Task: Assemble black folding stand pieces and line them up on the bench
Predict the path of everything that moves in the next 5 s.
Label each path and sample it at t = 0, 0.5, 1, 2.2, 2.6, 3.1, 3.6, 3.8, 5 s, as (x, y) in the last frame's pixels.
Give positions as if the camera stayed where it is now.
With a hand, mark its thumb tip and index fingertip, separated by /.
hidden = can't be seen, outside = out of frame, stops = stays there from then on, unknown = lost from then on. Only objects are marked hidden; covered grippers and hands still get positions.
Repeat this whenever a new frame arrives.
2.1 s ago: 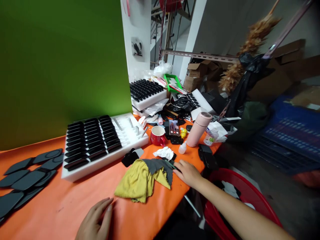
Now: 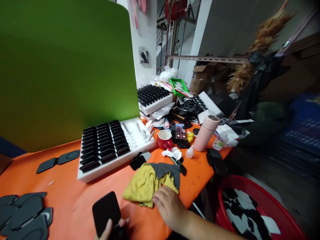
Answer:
black folding stand piece: hidden hidden (107, 232) outside (132, 236) (138, 234) (124, 234) (119, 233) (124, 238)
small silver metal rod: hidden hidden hidden hidden (196, 207) (155, 231) (127, 233) (127, 232) (130, 230)
right hand: (156, 200)/(153, 202) (152, 170)/(152, 155) (159, 147)/(163, 133) outside (197, 207)/(195, 208) (162, 237)/outside outside outside (118, 239)/outside

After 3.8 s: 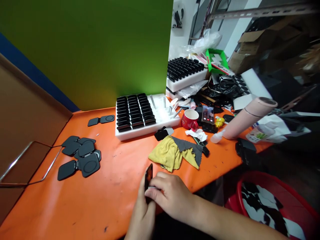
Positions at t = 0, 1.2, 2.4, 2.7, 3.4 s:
black folding stand piece: (149, 180) (151, 184) (145, 184) (148, 192) (148, 191)
small silver metal rod: (157, 181) (159, 180) hidden hidden (162, 187)
left hand: (156, 193)/(148, 173) (154, 195)/(152, 180) (145, 194)/(148, 178) (142, 199)/(149, 182) (146, 197)/(152, 183)
right hand: (149, 190)/(153, 194) (151, 183)/(154, 190) (151, 175)/(156, 189) (151, 176)/(158, 188) (154, 176)/(156, 185)

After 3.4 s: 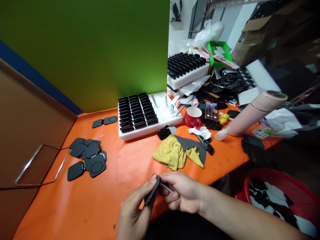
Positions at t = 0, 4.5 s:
black folding stand piece: (153, 191) (143, 159)
black folding stand piece: (86, 167) (151, 176)
small silver metal rod: (166, 187) (167, 164)
left hand: (152, 196)/(157, 183) (153, 174)/(153, 168)
right hand: (158, 176)/(160, 185) (167, 166)/(162, 171)

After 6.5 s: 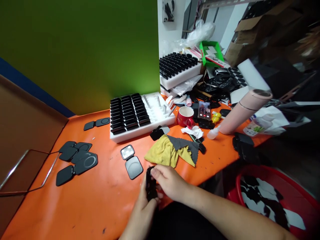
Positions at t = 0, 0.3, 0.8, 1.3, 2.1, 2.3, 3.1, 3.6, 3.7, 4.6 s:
black folding stand piece: (151, 185) (152, 182) (143, 191) (151, 197) (144, 194) (151, 201) (108, 184) (113, 177) stops
black folding stand piece: (77, 169) (77, 169) (77, 169) (77, 169) (77, 169) (77, 169) (77, 169) (80, 167) (81, 166) (119, 175)
small silver metal rod: (155, 179) (158, 178) (151, 179) hidden hidden hidden (149, 182) (158, 180) (157, 181) (152, 164)
left hand: (154, 197)/(149, 172) (152, 197)/(151, 175) (145, 186)/(148, 177) (143, 208)/(152, 187) (146, 196)/(148, 186) (146, 209)/(155, 192) (108, 168)/(102, 161) (81, 174)/(79, 160) (80, 177)/(81, 162) (110, 191)/(118, 175)

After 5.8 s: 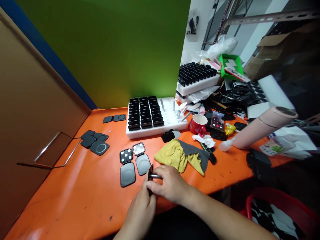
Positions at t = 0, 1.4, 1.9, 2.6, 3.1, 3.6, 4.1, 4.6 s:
black folding stand piece: (150, 176) (153, 177) (153, 179) (156, 180) (152, 178) (155, 185) (156, 177) (156, 183)
small silver metal rod: (155, 176) (159, 175) (159, 177) (159, 175) (160, 174) (159, 179) (158, 184) (158, 176)
left hand: (154, 187)/(157, 186) (156, 188)/(156, 174) (157, 186)/(157, 174) (158, 188)/(155, 172) (150, 191)/(152, 174) (157, 188)/(152, 169) (164, 188)/(167, 180) (159, 190)/(156, 173)
right hand: (149, 185)/(151, 182) (156, 180)/(157, 179) (156, 179)/(156, 182) (159, 172)/(155, 176) (154, 177)/(155, 180) unknown

